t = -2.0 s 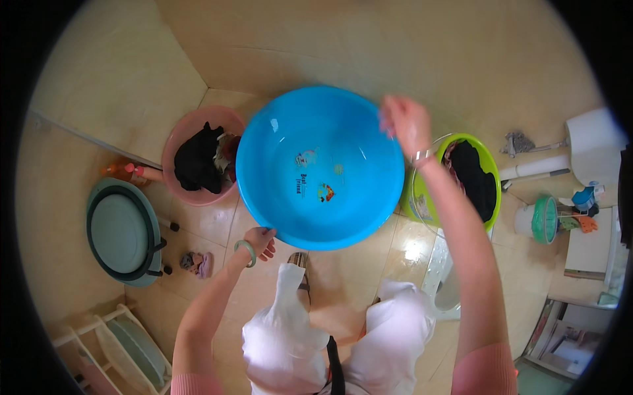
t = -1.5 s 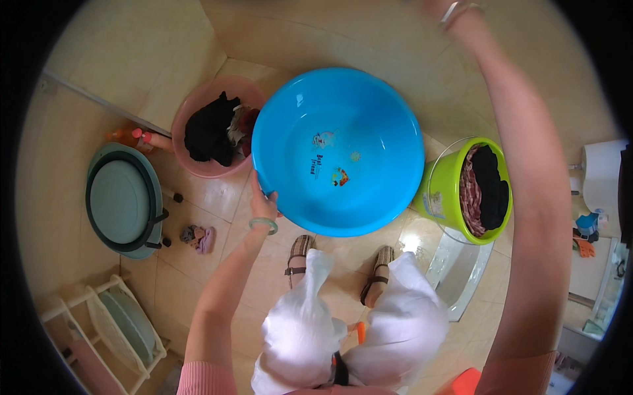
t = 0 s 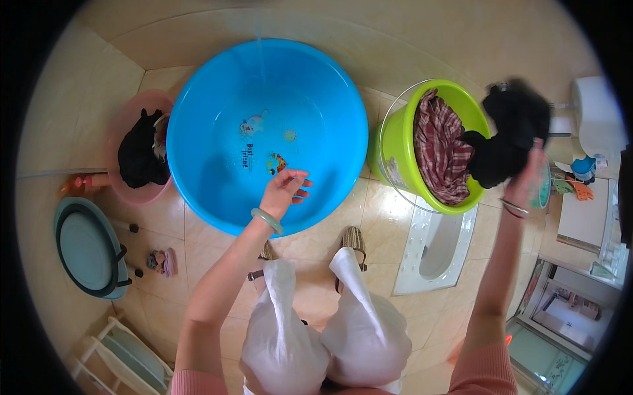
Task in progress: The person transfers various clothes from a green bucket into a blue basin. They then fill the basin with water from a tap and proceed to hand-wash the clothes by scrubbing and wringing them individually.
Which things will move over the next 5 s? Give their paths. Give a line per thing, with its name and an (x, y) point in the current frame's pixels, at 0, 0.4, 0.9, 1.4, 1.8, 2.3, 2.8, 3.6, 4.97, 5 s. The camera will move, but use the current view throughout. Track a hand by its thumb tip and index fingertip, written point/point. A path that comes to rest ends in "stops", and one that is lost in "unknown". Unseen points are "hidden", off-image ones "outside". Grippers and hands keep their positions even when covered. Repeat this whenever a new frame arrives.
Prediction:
black garment: (511, 133) (495, 139) (245, 170) (232, 178) (270, 175) (270, 175) (273, 178) (242, 188) stops
red plaid garment: (440, 148) (440, 148) (440, 148) (440, 148) (440, 148) (440, 148) (431, 163) (284, 131) (226, 105) (226, 105)
brown shorts with white drawstring: hidden hidden hidden hidden hidden hidden hidden (418, 152) (360, 134) (344, 136)
left hand: (302, 175)/(307, 174) (410, 202)/(395, 147) (209, 158)/(211, 154) (163, 188)/(156, 175) (248, 201)/(232, 179) (323, 215)/(320, 197) (275, 190)/(276, 158) (234, 164)/(241, 143) (303, 154)/(327, 148) (295, 153)/(314, 147)
right hand: (539, 144)/(531, 138) (589, 123)/(573, 103) (340, 135)/(337, 148) (308, 176)/(306, 167) (330, 190)/(331, 172) (416, 183)/(421, 155) (420, 184)/(437, 145) (333, 143)/(338, 117) (413, 148)/(423, 139) (393, 152)/(403, 146)

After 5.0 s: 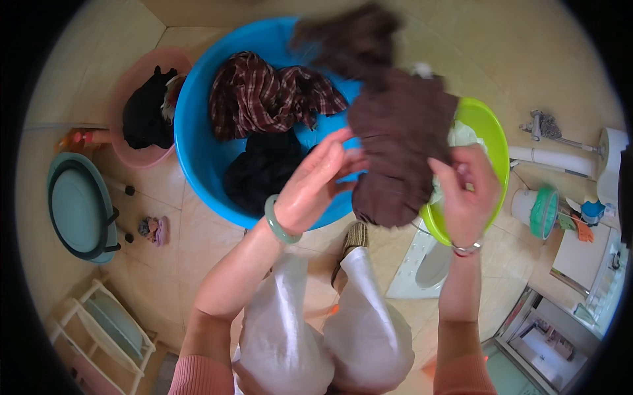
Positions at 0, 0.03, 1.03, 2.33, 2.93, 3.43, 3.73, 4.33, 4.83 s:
brown shorts with white drawstring: (396, 133) (378, 131) (343, 117) stops
white and blue patterned garment: (463, 138) (463, 138) (453, 162) (234, 125) (211, 149) stops
plain white garment: hidden hidden hidden (458, 152) (462, 172) (444, 148) (343, 148) (268, 73) (268, 73)
black and dark brown clothes: hidden hidden hidden hidden hidden hidden hidden (432, 151) (439, 168)
left hand: (330, 143)/(356, 141) (321, 141)/(341, 137) (301, 173)/(301, 173) (212, 143)/(206, 127) (335, 182)/(340, 171) (330, 131)/(338, 116) (290, 94)/(295, 71) (264, 155)/(268, 142) (262, 157)/(267, 147)
right hand: (451, 161)/(463, 154) (428, 161)/(441, 157) (454, 158)/(461, 155) (420, 183)/(419, 179) (474, 183)/(480, 171) (528, 199)/(516, 170) (445, 157)/(421, 134) (378, 131)/(360, 122) (424, 163)/(436, 149)

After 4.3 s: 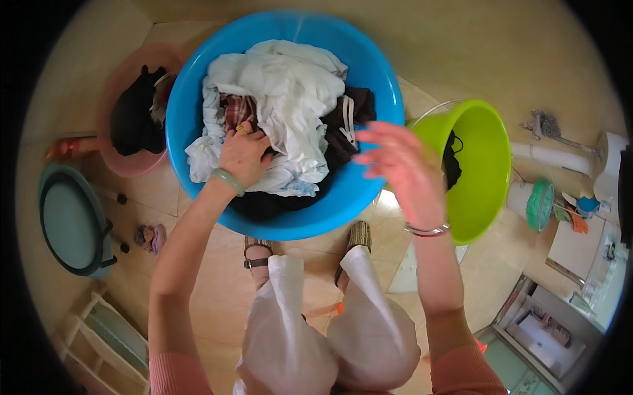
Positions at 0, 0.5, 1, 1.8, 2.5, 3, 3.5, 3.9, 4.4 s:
white and yellow garment: hidden (434, 160) (445, 175) (331, 109) (257, 134) (230, 163) (298, 142) (273, 179) (273, 179)
black and dark brown clothes: (451, 160) (442, 166) (451, 144) (409, 186) (382, 154) (308, 142) (357, 129) (339, 161) (339, 161)
left hand: (265, 156)/(269, 142) (264, 159)/(269, 148) (269, 161)/(278, 148) (260, 143)/(293, 128) (253, 196)/(238, 162) (245, 191)/(233, 170) (265, 170)/(285, 156) (271, 166)/(263, 144) (329, 201)/(342, 178)
right hand: (397, 137)/(377, 126) (428, 161)/(439, 146) (450, 182)/(455, 177) (426, 187)/(445, 131) (439, 175)/(446, 150) (366, 202)/(375, 171) (339, 200)/(351, 175) (447, 161)/(452, 150) (429, 161)/(439, 145)

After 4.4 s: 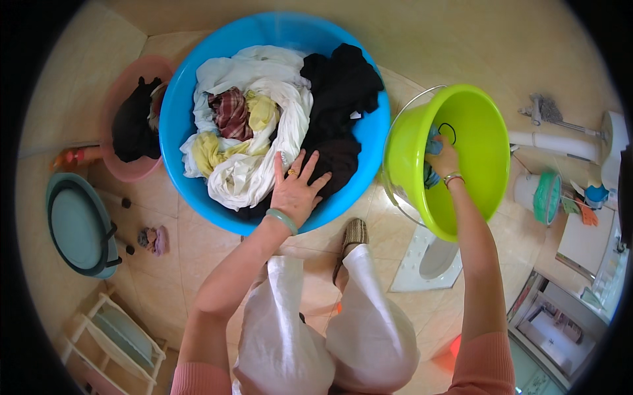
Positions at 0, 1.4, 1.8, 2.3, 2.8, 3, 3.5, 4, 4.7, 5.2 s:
blue shirt with black and white trim: (432, 158) (253, 101) (272, 105) (198, 115) stops
bundle of white, beige and pale blue underwear: hidden hidden (435, 156) (424, 161) (416, 166) (417, 163) (508, 166) (338, 108) (266, 125) (266, 125)
left hand: (319, 197)/(331, 174) (170, 115)/(163, 97) (242, 141)/(226, 114) (307, 174)/(309, 146) (306, 174)/(308, 148) (304, 173)/(306, 149) (309, 173)/(308, 150) (225, 112)/(242, 107) (272, 222)/(260, 168) (288, 225)/(270, 181)
right hand: (425, 154)/(435, 136) (374, 102)/(380, 76) (455, 126)/(451, 120) (410, 163)/(419, 134) (390, 144)/(403, 123) (406, 145)/(416, 129) (553, 179)/(551, 164) (397, 103)/(412, 64) (314, 168)/(312, 169) (408, 179)/(407, 161)

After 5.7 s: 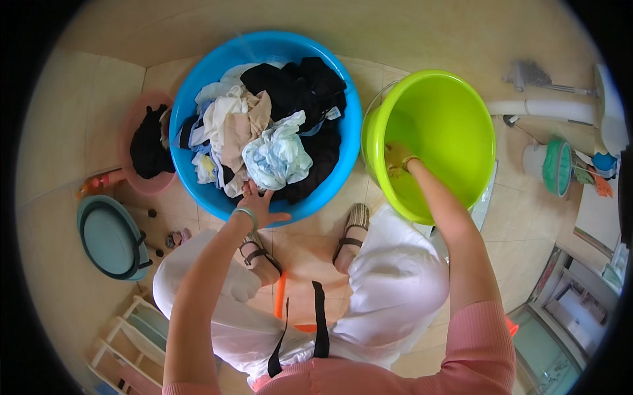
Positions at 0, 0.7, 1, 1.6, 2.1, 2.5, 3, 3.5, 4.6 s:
green plastic bucket: (430, 146) (430, 146) (430, 146) (430, 146) (420, 143) (432, 135) (440, 90) (271, 12) (239, 14)
pale pink underwear: (394, 158) (425, 63) (285, 100) (240, 37) (251, 69) stops
right hand: (380, 155)/(384, 147) (473, 72)/(460, 13) (242, 123)/(256, 114) (168, 23)/(182, 15) (358, 128)/(386, 95) (402, 151)/(407, 137) (478, 177)/(458, 158) (358, 52)/(347, 54) outside/(297, 9)

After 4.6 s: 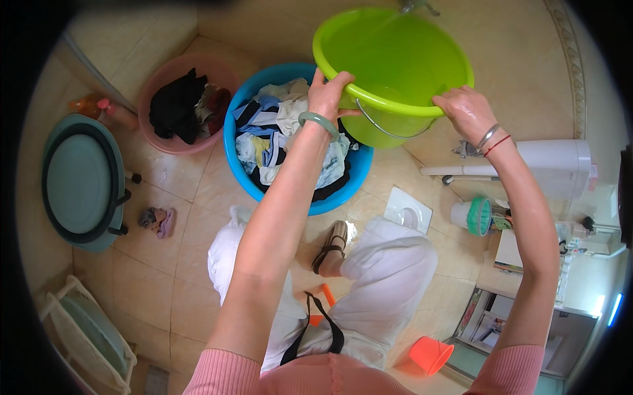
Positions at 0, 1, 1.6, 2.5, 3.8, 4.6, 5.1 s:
green plastic bucket: (392, 74) (456, 138) (434, 217) (408, 223) (400, 231) (395, 230) (433, 223)
left hand: (352, 74)/(340, 64) (404, 130)/(391, 111) (387, 209)/(388, 188) (397, 194)/(405, 182) (396, 198)/(403, 185) (398, 195)/(406, 183) (404, 194)/(404, 183)
right hand: (450, 107)/(442, 104) (468, 177)/(464, 175) (403, 260)/(402, 255) (357, 214)/(370, 207) (360, 232)/(359, 232) (337, 237)/(336, 238) (401, 195)/(397, 185)

